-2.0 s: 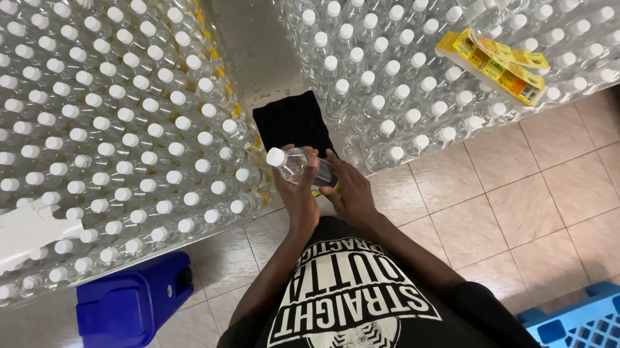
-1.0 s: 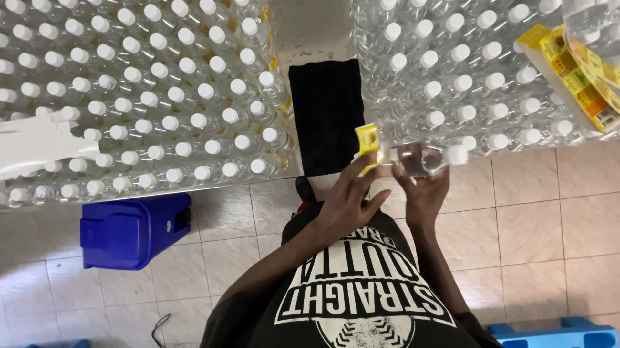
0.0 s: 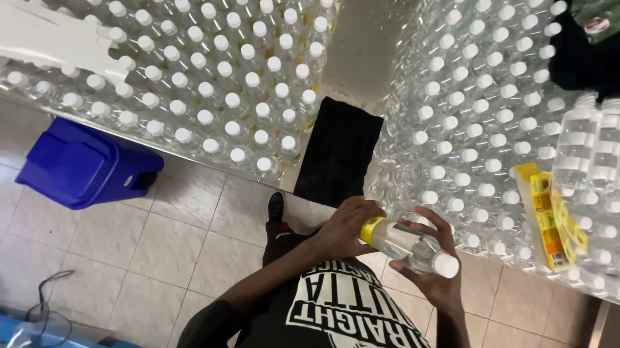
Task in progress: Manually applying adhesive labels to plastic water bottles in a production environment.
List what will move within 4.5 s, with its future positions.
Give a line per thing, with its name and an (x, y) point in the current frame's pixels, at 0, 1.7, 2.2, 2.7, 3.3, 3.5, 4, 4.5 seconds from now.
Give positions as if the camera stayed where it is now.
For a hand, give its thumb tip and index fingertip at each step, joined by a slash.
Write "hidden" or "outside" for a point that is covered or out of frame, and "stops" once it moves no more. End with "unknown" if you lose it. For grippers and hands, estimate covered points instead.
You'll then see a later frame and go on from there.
clear water bottle with white cap: (407, 246) hidden hidden outside stops
yellow adhesive label: (373, 232) hidden hidden outside stops
clear water bottle with white cap: hidden hidden hidden hidden (393, 170) (355, 177) (344, 168) (373, 177)
yellow adhesive label: (569, 220) (569, 220) (569, 220) (569, 220) (569, 220) (569, 220) (569, 220) (553, 211)
left hand: (381, 252)/(384, 217) (314, 135)/(328, 142) (349, 172)/(356, 175) (386, 192)/(382, 177) (330, 217)/(328, 203) (323, 212)/(323, 196) (313, 204)/(314, 195) (338, 220)/(340, 210)

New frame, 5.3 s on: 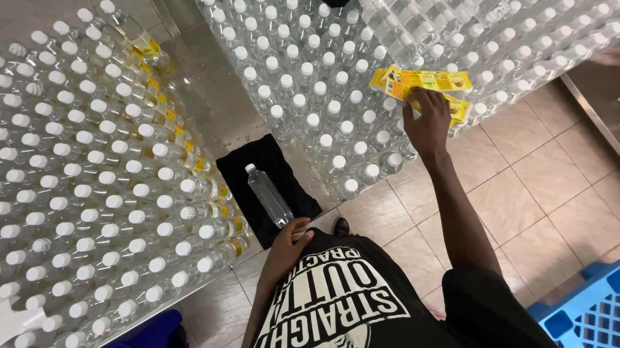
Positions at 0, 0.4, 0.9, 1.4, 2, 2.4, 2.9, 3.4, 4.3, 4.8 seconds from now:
yellow adhesive label: (434, 81) (434, 79) (310, 187) (293, 202) (300, 200) (298, 204) (297, 184) (276, 200) (263, 195) (252, 225)
white label backing strip: hidden hidden (307, 186) (291, 201) (256, 191) (299, 212) (287, 201) (213, 221) outside outside
left hand: (313, 232)/(309, 222) (310, 224)/(309, 212) (287, 197)/(280, 180) (283, 201)/(276, 193) (235, 197)/(228, 191) (289, 200)/(272, 184) (290, 219)/(284, 189) (163, 231)/(185, 215) (3, 306)/(24, 304) (248, 226)/(247, 206)
right hand: (407, 101)/(407, 100) (413, 100)/(411, 98) (316, 185)/(317, 172) (286, 209)/(286, 192) (312, 207)/(310, 198) (304, 198)/(301, 190) (294, 196)/(290, 191) (283, 196)/(276, 184) (272, 200)/(271, 193) (289, 228)/(281, 233)

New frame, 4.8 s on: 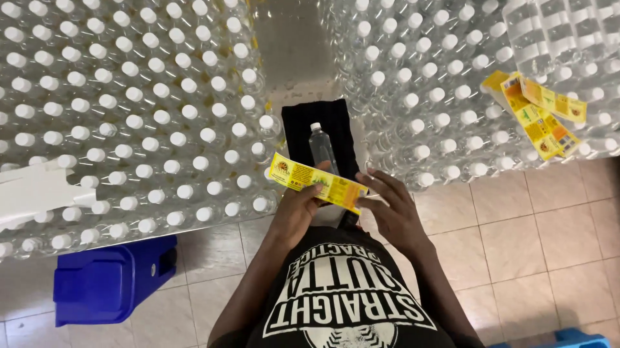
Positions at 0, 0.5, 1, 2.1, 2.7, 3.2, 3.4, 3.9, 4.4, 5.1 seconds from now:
clear water bottle with white cap: (323, 153) (323, 153) (323, 153) (323, 153) (323, 153) (323, 153) (326, 151) (325, 169) (330, 168) (362, 183)
yellow adhesive label: (318, 183) (337, 173) (334, 174) (329, 174) (328, 175) (327, 173) (330, 173) (355, 183) (359, 181) (372, 209)
left hand: (322, 182)/(320, 162) (334, 177)/(326, 170) (324, 176)/(319, 179) (320, 173)/(318, 180) (319, 174)/(317, 183) (321, 173)/(317, 177) (325, 176)/(315, 175) (328, 161)/(309, 138) (344, 157)/(322, 147) (385, 195)/(362, 152)
right hand: (366, 198)/(356, 200) (361, 189)/(353, 180) (347, 174)/(351, 175) (341, 174)/(343, 171) (338, 176)/(341, 173) (324, 173)/(341, 166) (334, 176)/(341, 166) (349, 208)/(358, 172) (346, 201)/(360, 163) (388, 199)/(380, 173)

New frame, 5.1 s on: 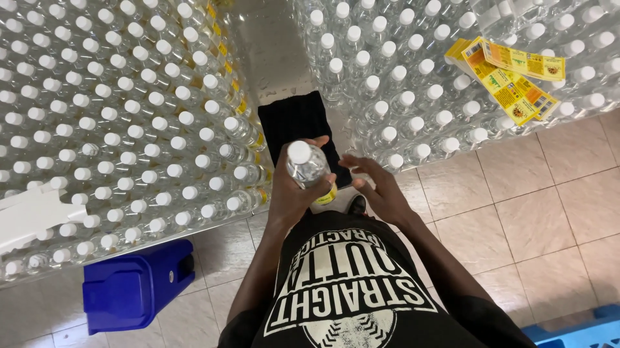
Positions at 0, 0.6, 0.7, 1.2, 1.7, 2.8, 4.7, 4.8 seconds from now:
clear water bottle with white cap: (309, 168) (421, 128) (421, 142) (441, 198) (346, 71) hidden outside outside
yellow adhesive label: (326, 194) (357, 129) (366, 148) (397, 195) (330, 102) hidden outside outside
left hand: (337, 178)/(312, 138) (382, 176)/(371, 153) (382, 166)/(370, 142) (415, 202)/(403, 170) (350, 200)/(337, 164) (310, 182)/(318, 172) (379, 174)/(381, 113) (373, 132)/(362, 90)
right hand: (347, 183)/(342, 157) (423, 134)/(435, 119) (437, 153)/(446, 138) (452, 229)/(446, 172) (349, 69)/(365, 44) unknown

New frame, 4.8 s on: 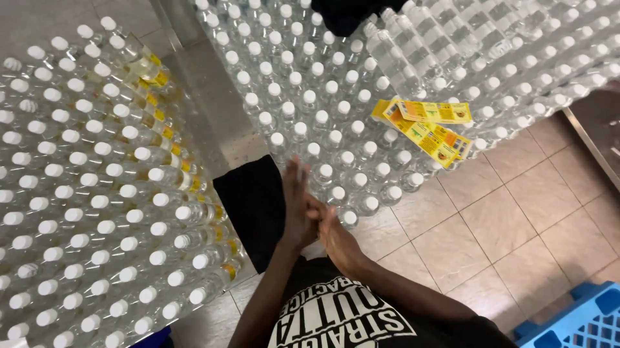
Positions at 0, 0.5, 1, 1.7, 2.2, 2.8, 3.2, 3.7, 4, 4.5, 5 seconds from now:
clear water bottle with white cap: (282, 150) (276, 150) (260, 191) (250, 219) (250, 217) (251, 216) (251, 216) (251, 215) (250, 216) (257, 224) (267, 219)
yellow adhesive label: (435, 112) (431, 112) (429, 108) (439, 122) (419, 118) (421, 109) (418, 105) (420, 131) (414, 125) (413, 123) (407, 124)
left hand: (321, 205)/(305, 166) (288, 150)/(260, 138) (274, 190)/(235, 187) (266, 221)/(237, 210) (266, 221)/(237, 209) (268, 220)/(237, 210) (268, 220)/(236, 211) (265, 220)/(236, 209) (265, 221)/(237, 209) (259, 218)/(232, 210) (273, 212)/(249, 208)
right hand: (333, 199)/(308, 192) (435, 126)/(423, 111) (448, 120)/(436, 101) (433, 153)/(425, 137) (436, 134)/(431, 112) (437, 121)/(427, 105) (435, 117)/(429, 105) (444, 133)/(429, 123) (426, 144)/(428, 143) (426, 141)/(425, 143) (430, 138)/(427, 133)

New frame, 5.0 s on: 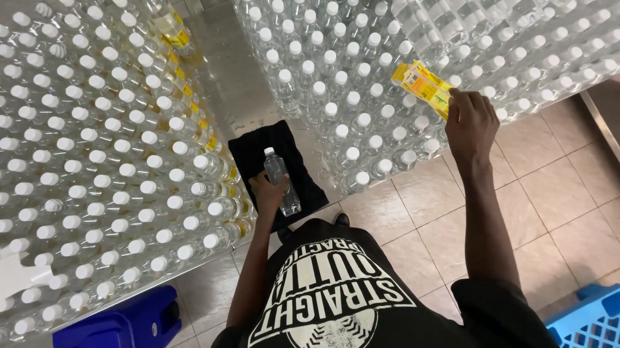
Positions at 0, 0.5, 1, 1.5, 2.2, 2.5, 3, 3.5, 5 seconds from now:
yellow adhesive label: (429, 85) (315, 169) (298, 184) (334, 167) (323, 176) (313, 182) (280, 201) (261, 189) (280, 185)
white label backing strip: hidden (310, 171) (291, 188) (279, 175) (312, 215) (304, 194) (265, 218) (42, 259) (0, 281)
left hand: (288, 174)/(264, 171) (283, 161)/(276, 146) (294, 180)/(291, 172) (262, 178)/(262, 175) (289, 189)/(280, 176) (300, 201)/(301, 178) (268, 199)/(279, 188) (23, 268)/(32, 257) (265, 189)/(269, 190)
right hand: (451, 100)/(449, 95) (333, 178)/(331, 157) (298, 189)/(299, 172) (345, 170)/(344, 168) (341, 173)/(339, 170) (319, 187)/(318, 180) (285, 209)/(282, 202) (293, 186)/(293, 175) (307, 206)/(304, 191)

